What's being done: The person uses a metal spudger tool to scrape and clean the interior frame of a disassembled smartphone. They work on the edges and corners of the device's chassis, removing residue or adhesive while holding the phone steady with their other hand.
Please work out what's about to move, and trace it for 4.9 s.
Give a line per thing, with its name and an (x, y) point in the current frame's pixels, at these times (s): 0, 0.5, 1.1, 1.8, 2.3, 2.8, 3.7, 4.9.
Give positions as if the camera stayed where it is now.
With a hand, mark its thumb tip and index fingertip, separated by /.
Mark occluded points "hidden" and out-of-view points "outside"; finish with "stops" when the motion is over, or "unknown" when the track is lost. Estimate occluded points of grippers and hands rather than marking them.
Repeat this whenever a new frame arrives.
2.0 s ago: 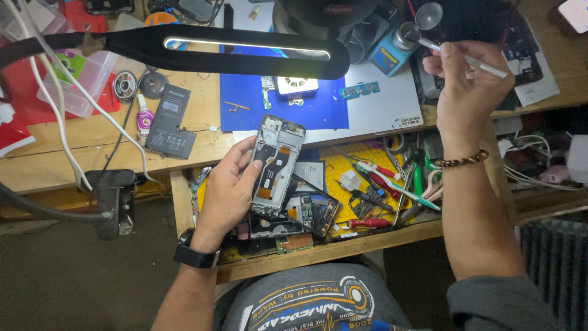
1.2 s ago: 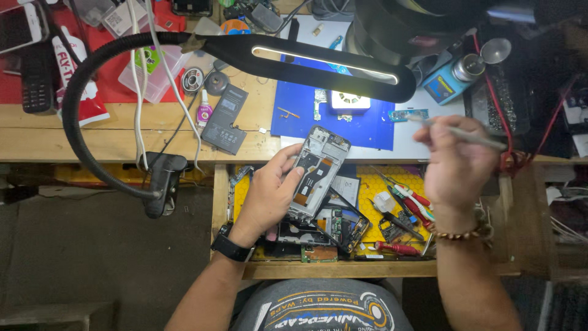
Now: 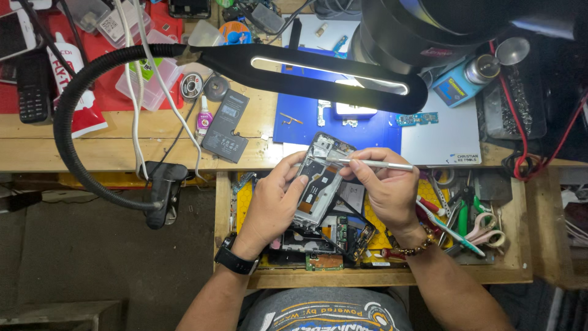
silver metal spudger tool: (369, 163) (374, 165) (371, 172) (382, 169) (359, 173) (368, 173) (480, 280) (406, 178)
right hand: (355, 164)/(352, 157) (358, 164)/(356, 156) (356, 170)/(355, 163) (368, 165)/(364, 159) (340, 167)/(340, 160) (349, 164)/(354, 160) (453, 293)/(452, 278) (398, 173)/(373, 172)

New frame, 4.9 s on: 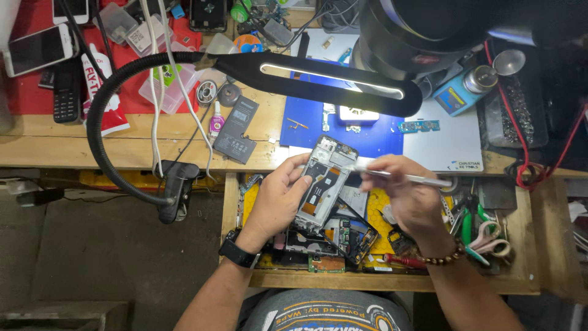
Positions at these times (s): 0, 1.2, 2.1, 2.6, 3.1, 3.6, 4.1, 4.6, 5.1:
silver metal spudger tool: (404, 177) (370, 171) (370, 170) (369, 170) (371, 171) (390, 169) (548, 149) (540, 114) (539, 116)
right hand: (396, 172)/(373, 172) (349, 168)/(344, 161) (350, 168)/(346, 160) (351, 168)/(345, 160) (353, 168)/(348, 161) (375, 161)/(363, 160) (498, 120)/(511, 118) (514, 96)/(521, 98) (512, 99)/(514, 97)

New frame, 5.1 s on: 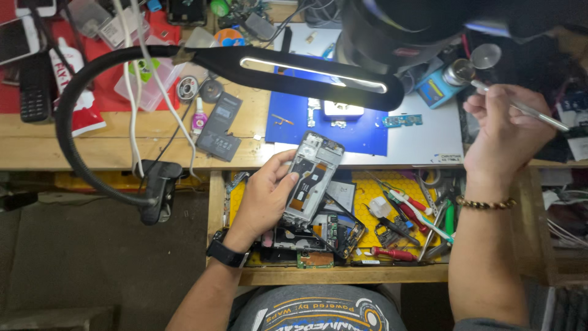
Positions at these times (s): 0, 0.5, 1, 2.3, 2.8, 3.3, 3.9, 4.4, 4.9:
silver metal spudger tool: (519, 106) (359, 155) (358, 158) (358, 163) (356, 163) (351, 166) stops
right hand: (494, 89)/(495, 87) (338, 157)/(337, 150) (336, 160)/(335, 152) (343, 164)/(338, 155) (342, 163)/(340, 156) (336, 169)/(335, 159) (341, 170)/(337, 161) stops

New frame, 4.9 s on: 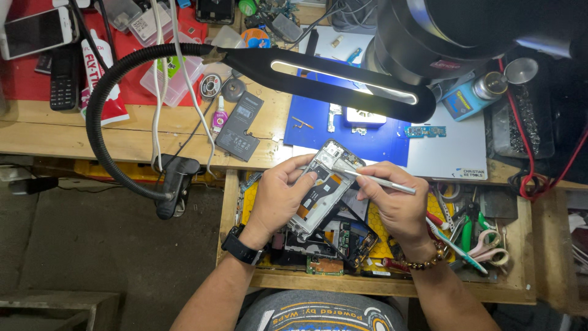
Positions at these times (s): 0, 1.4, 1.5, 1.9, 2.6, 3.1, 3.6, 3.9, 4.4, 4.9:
right hand: (361, 180)/(359, 171) (363, 184)/(358, 174) (363, 183)/(357, 173) (367, 175)/(360, 167) (366, 177)/(361, 167) (367, 178)/(360, 167) (367, 175)/(358, 166) (367, 171)/(359, 165) (368, 168)/(360, 163) (368, 173)/(359, 165)

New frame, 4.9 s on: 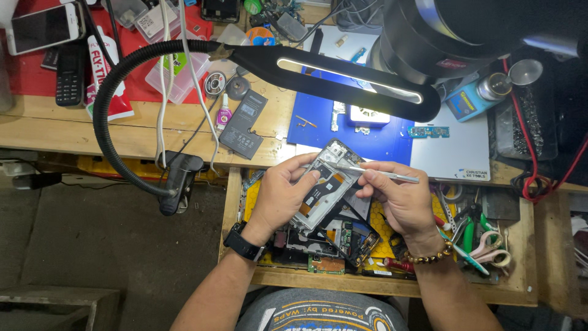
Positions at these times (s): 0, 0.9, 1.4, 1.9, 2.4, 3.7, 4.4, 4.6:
right hand: (371, 173)/(363, 165) (372, 175)/(364, 166) (369, 177)/(362, 167) (372, 172)/(364, 165) (371, 174)/(363, 167) (365, 179)/(359, 169) (365, 182)/(359, 170) (363, 184)/(358, 173)

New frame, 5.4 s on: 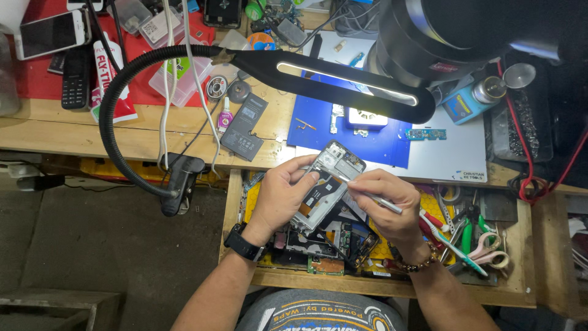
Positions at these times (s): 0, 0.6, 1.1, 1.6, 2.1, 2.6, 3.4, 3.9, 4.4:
disassembled smartphone chassis: (326, 187) (324, 185) (324, 184) (326, 186) (331, 185) (332, 182) (333, 198) (336, 187) (338, 180)
silver metal spudger tool: (367, 193) (388, 184) (349, 174) (361, 169) (373, 178) (360, 218) (375, 200) (402, 200) (415, 187)
left hand: (317, 175)/(320, 158) (314, 173)/(317, 156) (323, 184)/(313, 156) (328, 185)/(317, 157) (328, 185)/(324, 161) (334, 190)/(312, 161) (300, 199)/(310, 187) (304, 192)/(309, 182) (305, 186)/(304, 177)
right hand: (355, 195)/(351, 186) (385, 183)/(376, 191) (325, 171)/(329, 158) (332, 169)/(330, 171) (343, 176)/(338, 178) (324, 236)/(348, 186) (370, 224)/(345, 194) (376, 210)/(378, 183) (418, 167)/(389, 187)

